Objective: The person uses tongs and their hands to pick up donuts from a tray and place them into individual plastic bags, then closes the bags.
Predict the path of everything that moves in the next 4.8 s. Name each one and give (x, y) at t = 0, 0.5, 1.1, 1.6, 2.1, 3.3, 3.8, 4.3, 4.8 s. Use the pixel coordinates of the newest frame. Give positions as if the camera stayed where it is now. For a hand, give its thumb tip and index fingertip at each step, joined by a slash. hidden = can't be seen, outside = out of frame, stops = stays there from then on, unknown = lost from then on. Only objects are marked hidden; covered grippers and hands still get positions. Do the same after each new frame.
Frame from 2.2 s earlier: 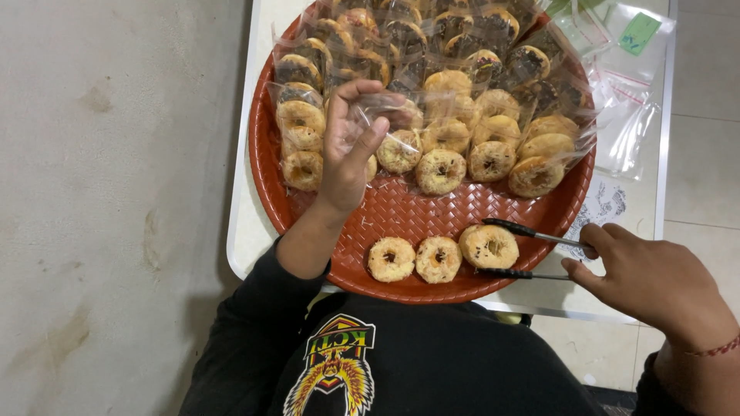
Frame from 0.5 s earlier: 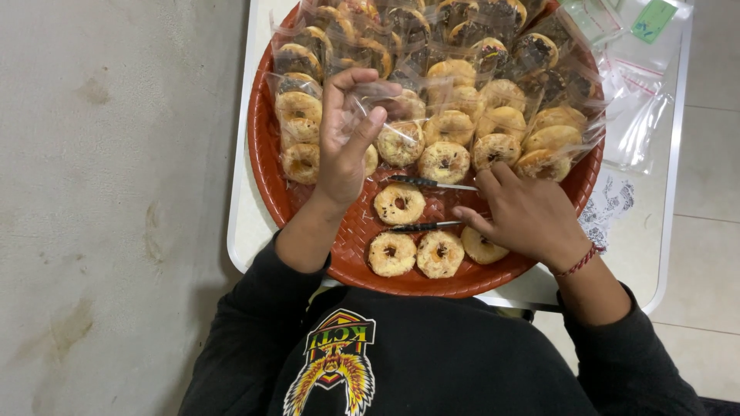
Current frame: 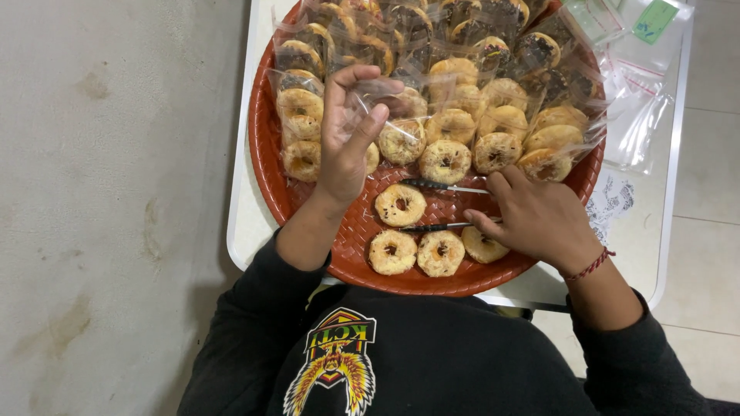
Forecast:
metal tongs with black tips: (472, 207) (471, 204) (492, 183) (518, 178) (512, 179) (492, 174) stops
pale donut with chocolate flecks: (400, 205) (398, 206) (428, 164) (456, 152) (448, 158) (433, 158) (430, 159) stops
clear plastic bag: (373, 106) (371, 107) (371, 104) (360, 132) (388, 146) (415, 155) stops
left hand: (384, 110)/(375, 73) (380, 110)/(373, 72) (377, 105)/(366, 68) (367, 141)/(361, 95) (391, 162)/(388, 112) (404, 150)/(376, 74) (411, 160)/(379, 84) (409, 158)/(370, 74) (410, 159)/(375, 79)
right hand: (465, 215)/(494, 184) (465, 228)/(483, 185) (493, 207)/(519, 181) (516, 202)/(542, 177) (511, 202)/(539, 182) (492, 194)/(530, 176) (489, 195)/(525, 176) (487, 196)/(534, 179) (488, 194)/(530, 179)

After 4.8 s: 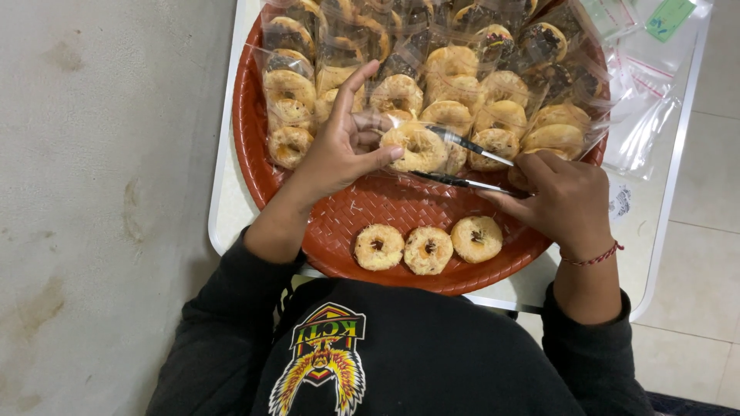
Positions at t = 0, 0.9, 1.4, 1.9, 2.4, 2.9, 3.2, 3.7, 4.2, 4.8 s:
metal tongs with black tips: (483, 170) (479, 172) (478, 170) (471, 174) (467, 176) (469, 185) (462, 188) (461, 187) (488, 167) (508, 158)
pale donut with chocolate flecks: (416, 149) (403, 149) (392, 144) (388, 150) (386, 151) (344, 108) (338, 104) (313, 128) (350, 161) (356, 167)
clear plastic bag: (410, 148) (411, 150) (406, 147) (405, 152) (402, 153) (364, 111) (356, 97) (324, 110) (350, 150) (356, 158)
left hand: (402, 152)/(369, 64) (404, 156)/(376, 66) (404, 151)/(370, 63) (411, 163)/(389, 73) (410, 160)/(392, 80) (354, 107)/(317, 36) (324, 107)/(315, 39) (296, 136)/(281, 100) (348, 176)/(323, 159) (358, 167)/(341, 166)
right hand: (480, 192)/(525, 178) (479, 191)/(516, 178) (484, 190)/(519, 173) (475, 192)/(513, 182) (466, 192)/(507, 183) (473, 206)/(481, 168) (463, 206)/(467, 173) (465, 202)/(469, 170) (492, 189)/(505, 151) (496, 183)/(517, 146)

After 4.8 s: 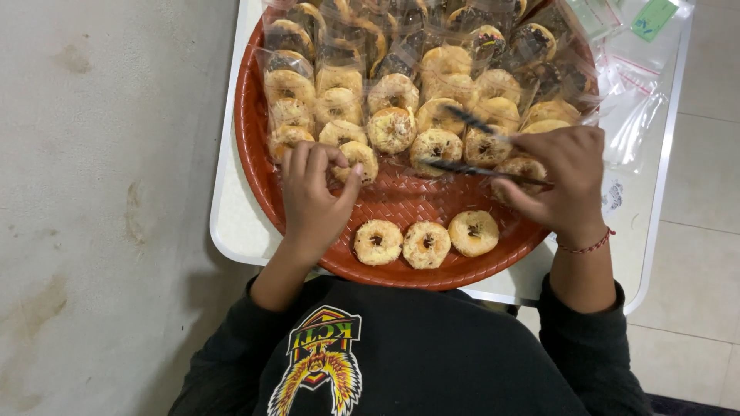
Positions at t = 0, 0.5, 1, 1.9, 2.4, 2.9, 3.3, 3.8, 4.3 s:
metal tongs with black tips: (502, 155) (457, 191) stops
pale donut with chocolate flecks: (355, 164) (353, 170) (355, 171) hidden hidden hidden (342, 154) stops
clear plastic bag: hidden hidden hidden (637, 96) (682, 75) (484, 73) (469, 92) (474, 107) (480, 92)
left hand: (357, 165)/(340, 165) (358, 161)/(350, 163) (369, 164)/(362, 164) (377, 171)/(371, 167) (380, 173)/(373, 168) (458, 130)/(451, 94) (468, 117)/(469, 112) (466, 114)/(458, 113) (460, 99)/(461, 96)
right hand: (492, 179)/(510, 143) (473, 187)/(492, 161) (641, 107)/(651, 93) (642, 95)/(647, 77) (672, 97)/(698, 70) (490, 130)/(514, 77) (485, 121)/(487, 77) (492, 114)/(519, 70) (503, 116)/(511, 83)

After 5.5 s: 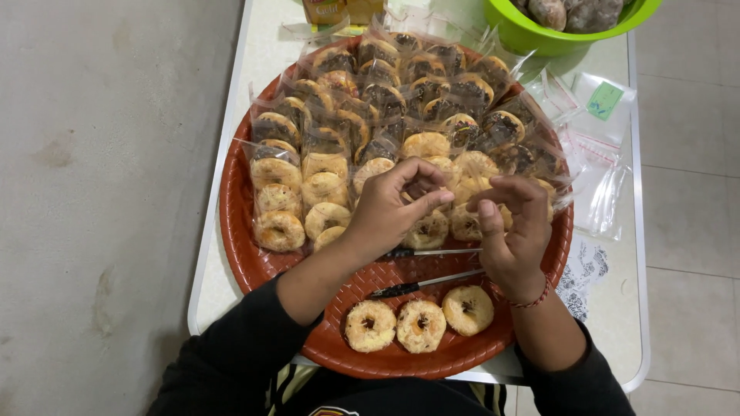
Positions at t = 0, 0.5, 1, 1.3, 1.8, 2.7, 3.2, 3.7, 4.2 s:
clear plastic bag: (465, 192) (461, 198) (448, 184) (452, 183) (455, 190) (461, 195) (454, 198) (448, 198) (375, 146)
left hand: (451, 194)/(444, 182) (455, 205)/(447, 174) (429, 174)/(425, 147) (433, 181)/(418, 132) (434, 182)/(425, 140) (430, 177)/(439, 136) (447, 194)/(427, 119) (444, 193)/(441, 145) (367, 137)/(356, 109)
right hand: (488, 200)/(498, 177) (463, 215)/(460, 212) (509, 221)/(470, 188) (495, 204)/(468, 188) (457, 206)/(450, 207) (442, 230)/(435, 195) (428, 248)/(428, 189) (427, 246)/(426, 186) (442, 245)/(432, 238)

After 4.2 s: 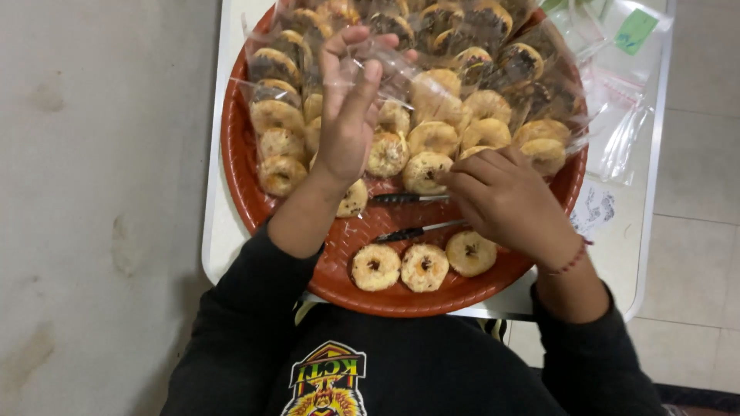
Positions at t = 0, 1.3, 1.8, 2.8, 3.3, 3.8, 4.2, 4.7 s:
metal tongs with black tips: (444, 213) (440, 261) (461, 226) (435, 232) (457, 215) (479, 201) (480, 201) (488, 201)
clear plastic bag: (384, 79) (368, 84) (367, 83) (365, 86) (337, 140) (334, 162) (347, 164) (356, 159)
pale crumb-topped donut: (376, 267) (375, 269) (375, 236) (368, 237) (377, 209) (392, 168) (397, 165) (400, 163)
left hand: (375, 67)/(363, 35) (359, 74)/(326, 35) (358, 70)/(346, 28) (358, 71)/(358, 45) (326, 130)/(308, 88) (337, 175)/(309, 120) (350, 182)/(326, 123) (358, 186)/(335, 122)
right hand: (452, 188)/(441, 181) (468, 271)/(457, 244) (474, 244)/(483, 199) (432, 256)/(456, 207) (451, 226)/(471, 200) (460, 207)/(477, 179) stops

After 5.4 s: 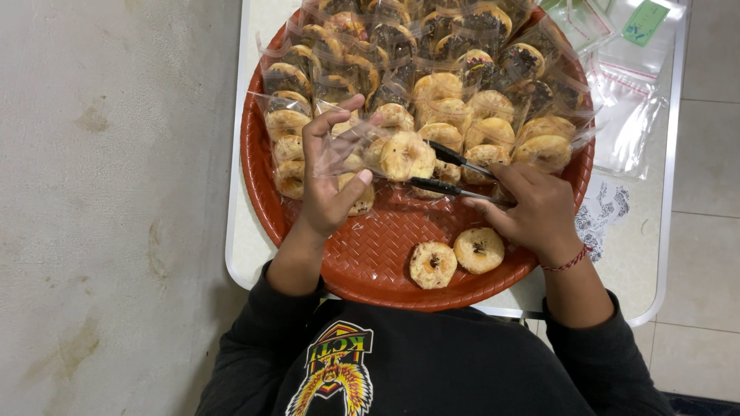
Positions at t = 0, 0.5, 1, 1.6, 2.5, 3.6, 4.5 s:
clear plastic bag: (363, 153) (363, 150) (366, 149) (377, 145) (401, 136) (406, 138) (414, 151)
pale crumb-topped donut: (407, 156) (412, 151) (414, 148) (413, 150) (413, 146) (397, 136) (399, 145)
left hand: (369, 176)/(346, 119) (366, 171)/(344, 117) (371, 179)/(357, 120) (374, 160)/(315, 95) (409, 146)/(362, 77) (405, 143)/(358, 80) (410, 155)/(387, 91)

